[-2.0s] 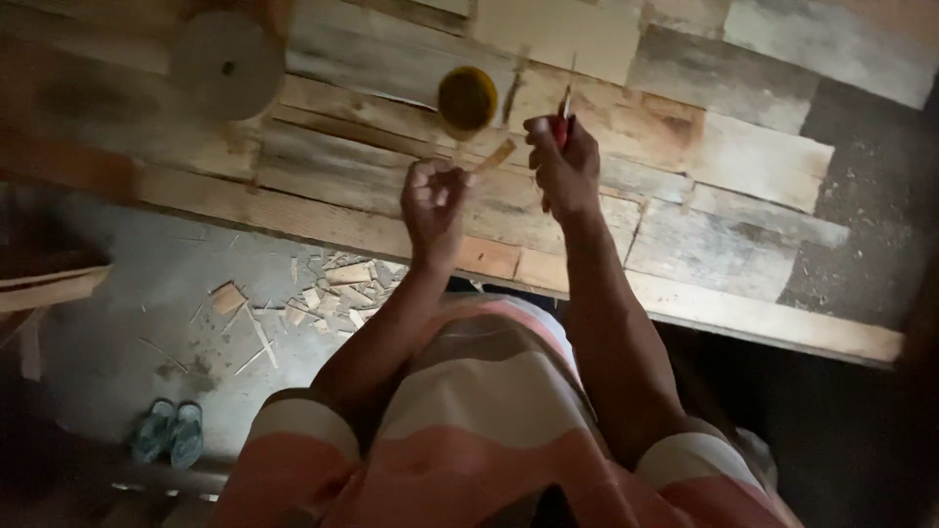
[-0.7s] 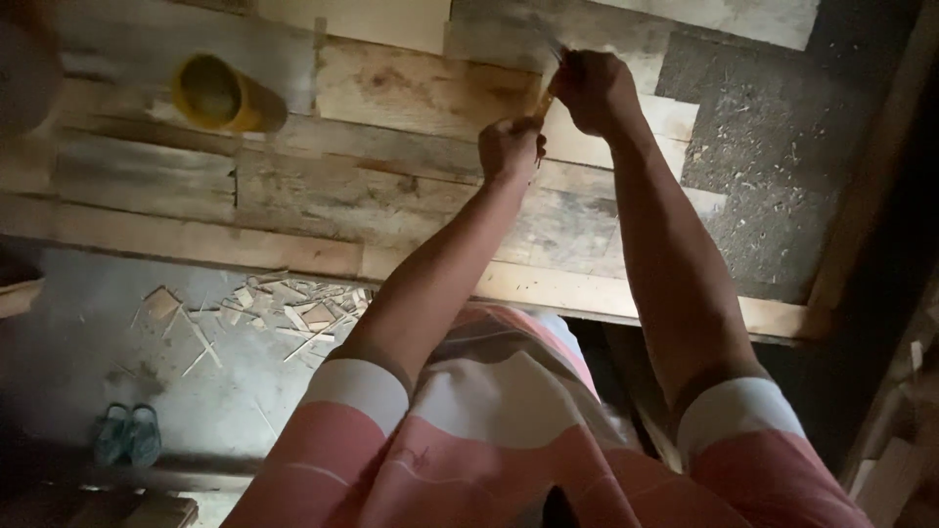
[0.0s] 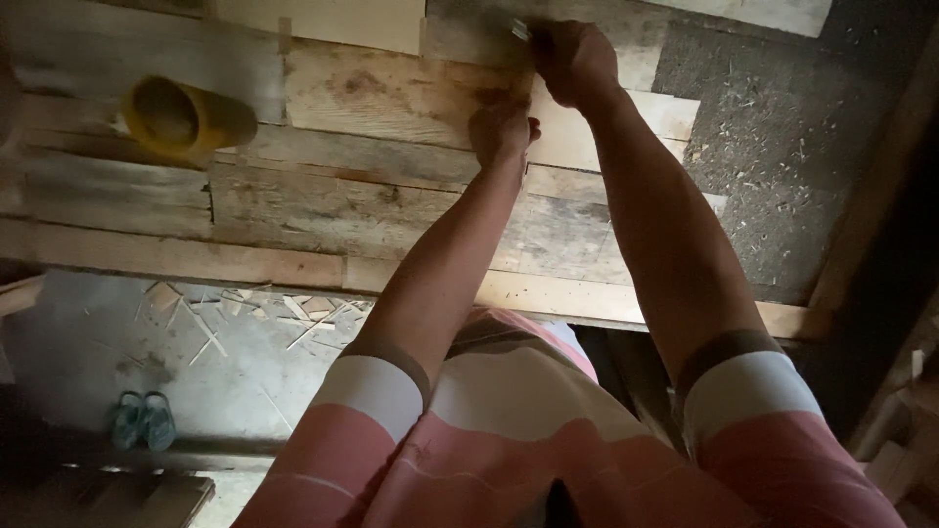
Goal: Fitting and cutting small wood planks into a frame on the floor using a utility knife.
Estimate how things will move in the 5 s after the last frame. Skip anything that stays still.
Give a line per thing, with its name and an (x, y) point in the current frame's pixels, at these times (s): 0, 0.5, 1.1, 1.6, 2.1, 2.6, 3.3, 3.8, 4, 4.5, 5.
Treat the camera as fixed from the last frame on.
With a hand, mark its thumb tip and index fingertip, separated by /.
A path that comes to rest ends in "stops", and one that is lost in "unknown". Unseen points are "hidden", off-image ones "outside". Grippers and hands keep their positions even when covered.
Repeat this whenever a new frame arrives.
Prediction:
red utility knife: (538, 40) (538, 38) (562, 18) (548, 26) (536, 39) (536, 49) (576, 85) stops
left hand: (524, 92)/(531, 112) (523, 95)/(534, 108) (517, 95)/(526, 107) (521, 85)/(530, 109) (517, 101)/(520, 97) (520, 104)/(523, 102) (527, 99)/(528, 100) (523, 102)/(524, 98) (521, 102)/(524, 97) (520, 94)/(523, 97) (517, 91)/(519, 91)
right hand: (528, 40)/(526, 30) (530, 40)/(533, 32) (537, 20)/(548, 28) (535, 36)/(538, 26) (527, 43)/(528, 14) (532, 49)/(531, 23) (573, 83)/(576, 71) (570, 81)/(570, 64) (567, 83)/(572, 69) (566, 82)/(570, 71) (568, 94)/(568, 74)

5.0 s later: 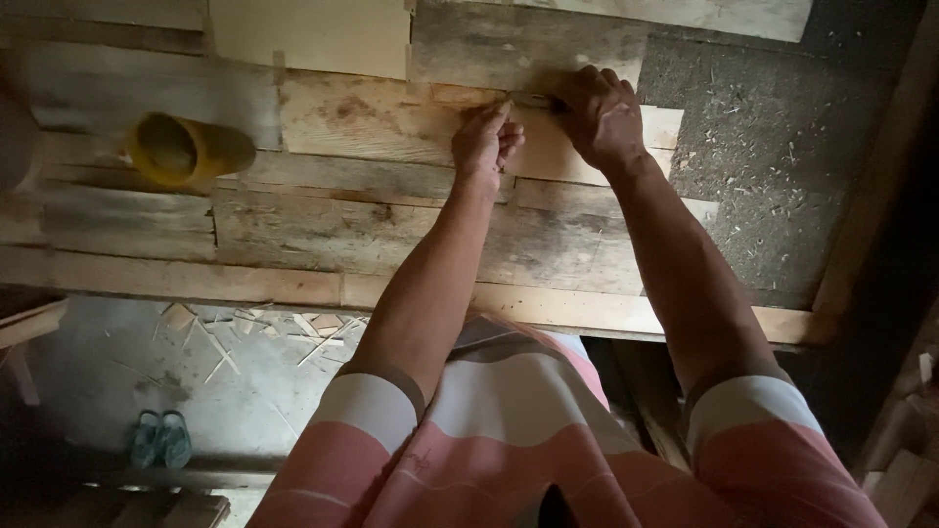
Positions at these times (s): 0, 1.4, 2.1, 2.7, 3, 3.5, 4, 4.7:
red utility knife: (556, 104) (551, 121) (735, 117) (725, 137) stops
left hand: (505, 106)/(508, 106) (499, 105)/(502, 105) (482, 135)/(453, 92) (500, 165)/(511, 117) (492, 152)/(509, 109) (502, 162)/(504, 114) (504, 160)/(510, 111) (506, 159)/(512, 117)
right hand: (552, 108)/(551, 88) (546, 117)/(550, 109) (721, 105)/(733, 125) (672, 142)/(668, 145) (673, 146)/(669, 147) (679, 142)/(678, 145) (681, 136)/(679, 138) (515, 82)/(544, 72)

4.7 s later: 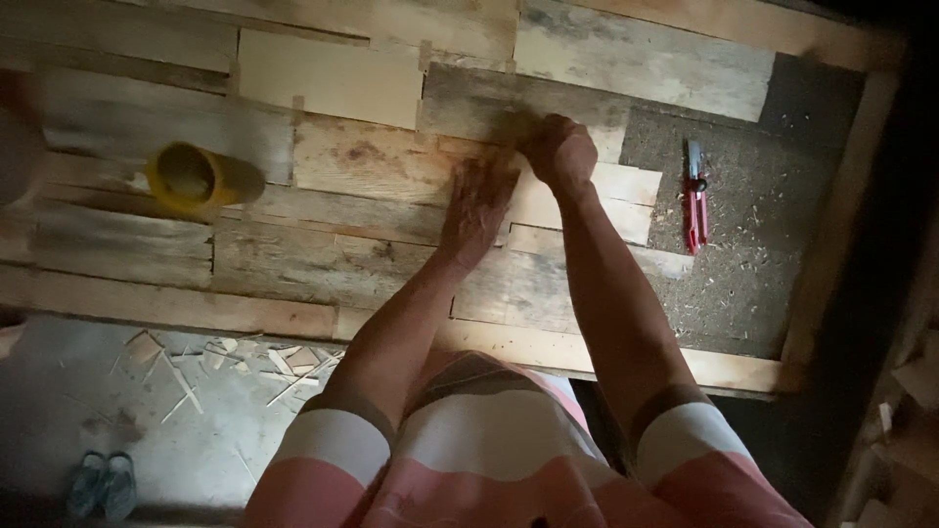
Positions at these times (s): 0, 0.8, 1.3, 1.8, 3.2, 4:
left hand: (506, 204)/(514, 168) (508, 204)/(516, 162) (504, 204)/(511, 159) (505, 188)/(500, 152) (482, 215)/(485, 214) (468, 247)/(482, 216)
right hand: (516, 141)/(541, 135) (513, 151)/(549, 115) (514, 143)/(536, 132) (541, 154)/(537, 144) (517, 199)/(509, 198) (512, 200)/(503, 196)

